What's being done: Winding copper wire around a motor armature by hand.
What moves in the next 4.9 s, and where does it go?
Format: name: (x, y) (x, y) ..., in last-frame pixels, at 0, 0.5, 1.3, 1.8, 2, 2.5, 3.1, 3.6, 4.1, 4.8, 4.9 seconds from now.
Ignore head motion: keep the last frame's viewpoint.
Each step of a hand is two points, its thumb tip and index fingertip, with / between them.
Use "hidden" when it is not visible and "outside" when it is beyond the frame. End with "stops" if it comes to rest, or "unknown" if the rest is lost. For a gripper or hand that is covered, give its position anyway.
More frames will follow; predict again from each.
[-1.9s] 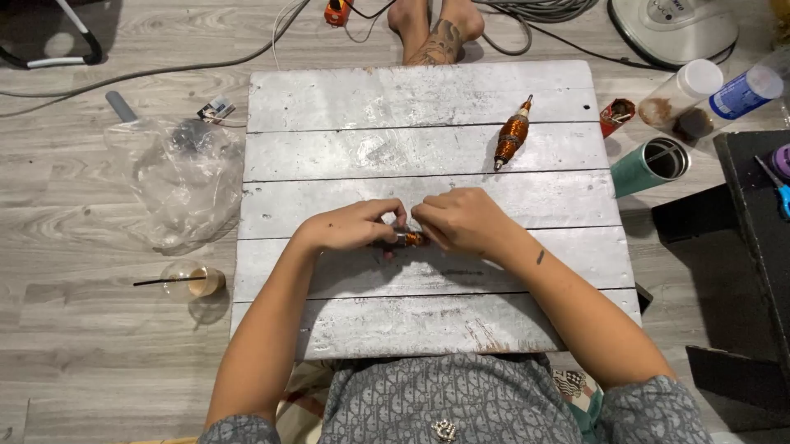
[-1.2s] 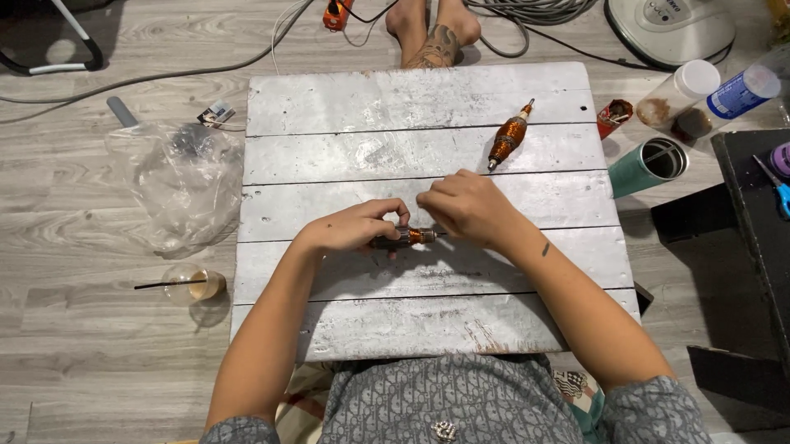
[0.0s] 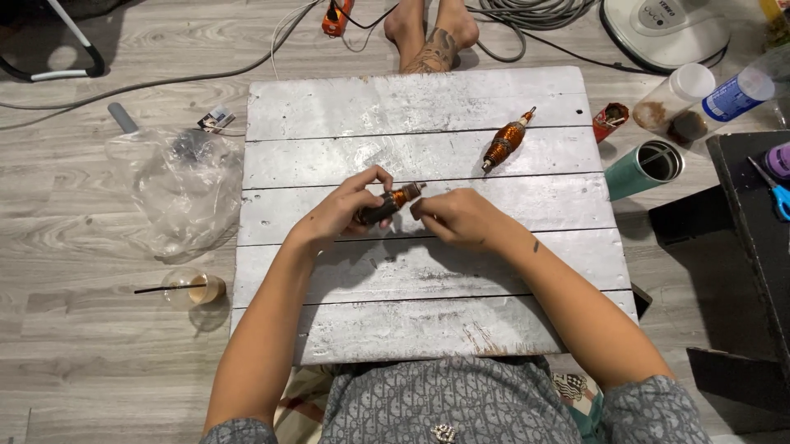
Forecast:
dark motor armature with copper windings: (384, 206) (391, 207) (398, 218) (404, 220) (409, 244) (393, 198) (401, 205) (410, 240) (403, 204) (407, 194) (410, 196)
left hand: (381, 200)/(392, 190) (389, 204)/(395, 199) (397, 216)/(398, 213) (401, 212)/(411, 201) (409, 237)/(412, 234) (391, 192)/(395, 178) (400, 201)/(402, 194) (410, 240)/(413, 234) (398, 200)/(405, 183) (403, 193)/(407, 175) (417, 200)/(417, 181)
right hand: (423, 216)/(426, 219) (429, 221)/(420, 226) (417, 208)/(423, 214) (433, 200)/(439, 211) (432, 193)/(442, 202) (428, 207)/(430, 212) (426, 215)/(432, 220) (431, 198)/(434, 205) (435, 193)/(437, 203) stops

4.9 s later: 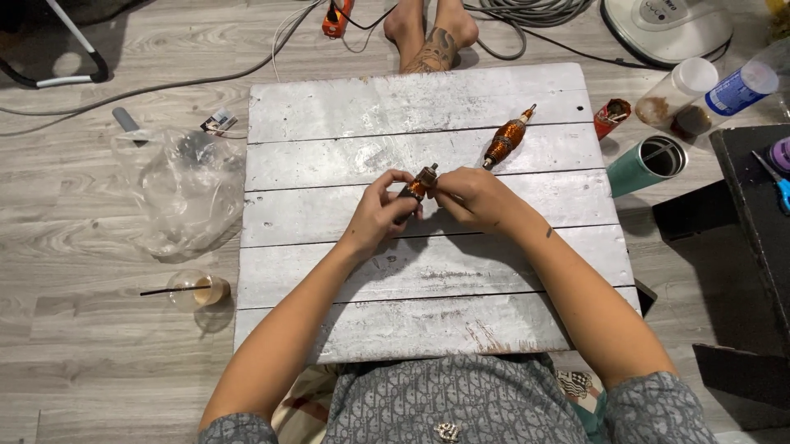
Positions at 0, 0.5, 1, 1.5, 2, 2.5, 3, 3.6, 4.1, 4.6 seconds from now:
dark motor armature with copper windings: (410, 196) (432, 224) (415, 193) (431, 222) (415, 198) (431, 222) (432, 220) (402, 181) (425, 219) (412, 192)
left hand: (417, 201)/(416, 181) (444, 235)/(432, 221) (430, 197)/(421, 195) (447, 229)/(443, 222) (432, 205)/(421, 197) (446, 236)/(441, 224) (438, 232)/(426, 224) (413, 180)/(411, 184) (435, 226)/(440, 218) (426, 199)/(417, 197)
right hand: (438, 194)/(437, 199) (450, 184)/(451, 190) (441, 186)/(448, 195) (450, 183)/(446, 190) (440, 186)/(442, 191) (444, 185)/(440, 188) (438, 189)/(439, 193) (454, 177)/(441, 176) (448, 184)/(437, 190) (444, 193)/(449, 201)

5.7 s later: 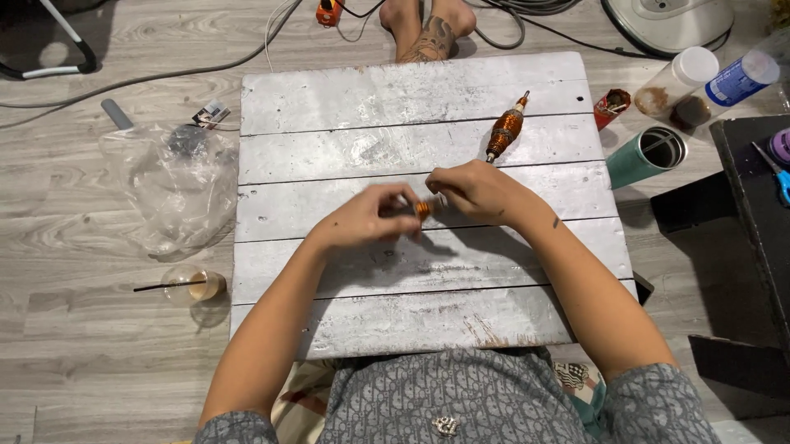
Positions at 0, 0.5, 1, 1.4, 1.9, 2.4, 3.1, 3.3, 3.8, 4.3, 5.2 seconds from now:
dark motor armature with copper windings: (412, 211) (398, 184) (406, 193) (410, 227) (401, 196) (400, 195) (399, 191) (402, 216) (403, 204) (390, 176) (355, 158)
left hand: (421, 225)/(420, 217) (408, 200)/(404, 184) (419, 209)/(410, 196) (418, 243)/(415, 226) (410, 213)/(406, 196) (414, 209)/(412, 194) (410, 207)/(404, 190) (410, 238)/(412, 216) (419, 217)/(409, 208) (406, 173)/(404, 189) (356, 152)/(370, 164)
right hand: (446, 186)/(429, 182) (435, 193)/(431, 197) (434, 204)/(433, 209) (441, 192)/(432, 196) (435, 208)/(422, 210) (438, 198)/(433, 206) (437, 205)/(419, 206) (441, 202)/(423, 208) (436, 209)/(431, 211) (431, 201)/(415, 179) (411, 192)/(409, 160)

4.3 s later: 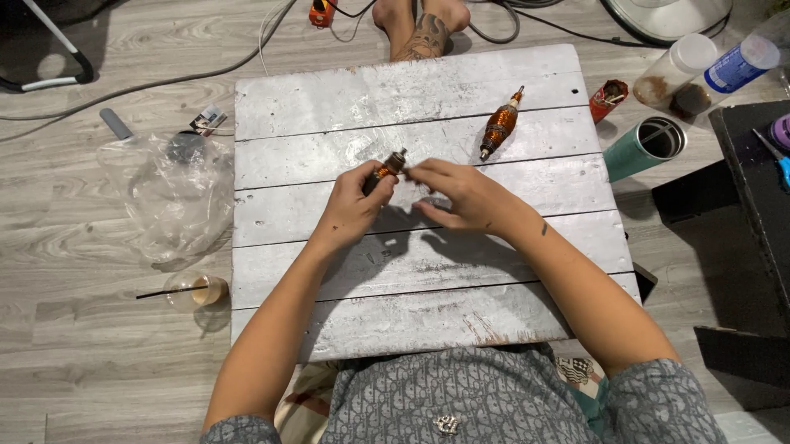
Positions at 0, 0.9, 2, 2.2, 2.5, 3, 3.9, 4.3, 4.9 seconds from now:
dark motor armature with copper windings: (380, 176) (344, 160) (283, 143) (261, 141) (197, 138) (157, 153) (215, 148) (278, 155) (342, 180)
left hand: (396, 174)/(395, 189) (344, 154)/(359, 166) (277, 129)/(298, 137) (246, 124)/(270, 130) (176, 124)/(203, 126) (133, 136)/(162, 139) (202, 133)/(228, 140) (275, 147)/(294, 155) (357, 179)/(354, 189)
right hand: (422, 200)/(405, 179) (401, 192)/(397, 160) (436, 162)/(430, 159) (452, 149)/(446, 148) (483, 128)/(477, 127) (489, 128)/(486, 126) (379, 237)/(376, 192) (337, 238)/(346, 169) (376, 192)/(370, 204)

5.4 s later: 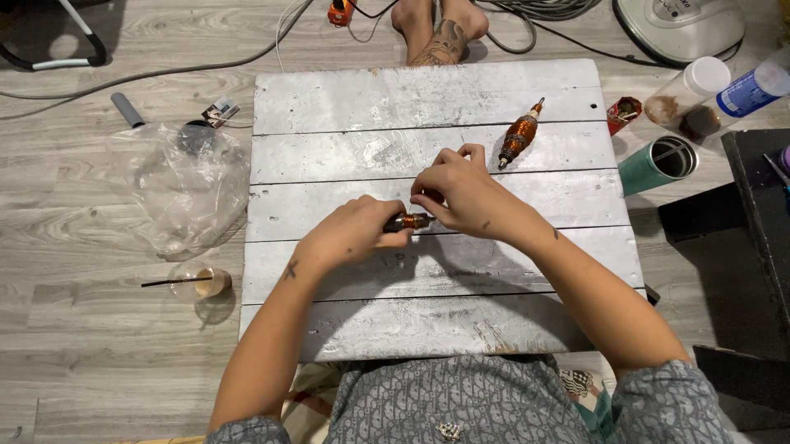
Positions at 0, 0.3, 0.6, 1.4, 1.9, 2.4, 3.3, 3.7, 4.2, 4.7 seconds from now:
dark motor armature with copper windings: (399, 222) (394, 189) (397, 182) (384, 166) (390, 177) (386, 178) (399, 175) (395, 173) (400, 179) (392, 173)
thin copper wire: hidden hidden hidden (437, 187) (447, 205) (438, 203) (444, 199) (442, 198) (438, 197) (433, 196)
left hand: (407, 236)/(393, 232) (408, 198)/(398, 191) (410, 175)/(416, 188) (395, 160)/(400, 168) (404, 175)/(408, 185) (398, 179)/(403, 186) (409, 174)/(415, 185) (407, 170)/(413, 183) (415, 178)/(419, 190) (407, 172)/(411, 185)
right hand: (422, 198)/(423, 205) (417, 198)/(417, 198) (422, 191)/(417, 189) (452, 203)/(441, 167) (456, 198)/(425, 196) (452, 191)/(466, 184) (453, 193)/(459, 180) (468, 177)/(464, 159) (472, 182)/(475, 180) (466, 179)/(465, 157)

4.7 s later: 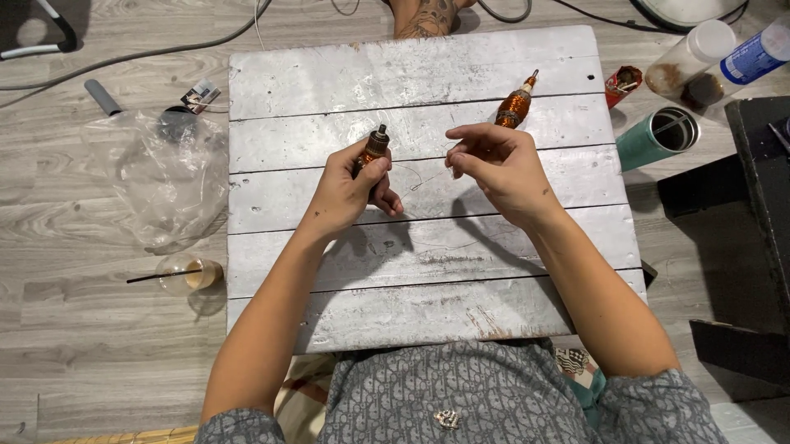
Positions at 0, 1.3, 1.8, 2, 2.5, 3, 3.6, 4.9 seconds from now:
dark motor armature with copper windings: (370, 158) (367, 154) (375, 162) (380, 165) (384, 169) (391, 174) stops
left hand: (387, 157)/(392, 170) (382, 153)/(387, 167) (394, 163)/(397, 174) (400, 161)/(400, 174) (419, 174)/(401, 184) (421, 183)/(405, 187) stops
right hand: (452, 162)/(449, 137) (479, 146)/(468, 146) (458, 159)/(456, 146) (443, 174)/(446, 154) (436, 175)/(439, 163) (440, 166)/(428, 171) (441, 177)/(431, 173) (456, 154)/(445, 141)

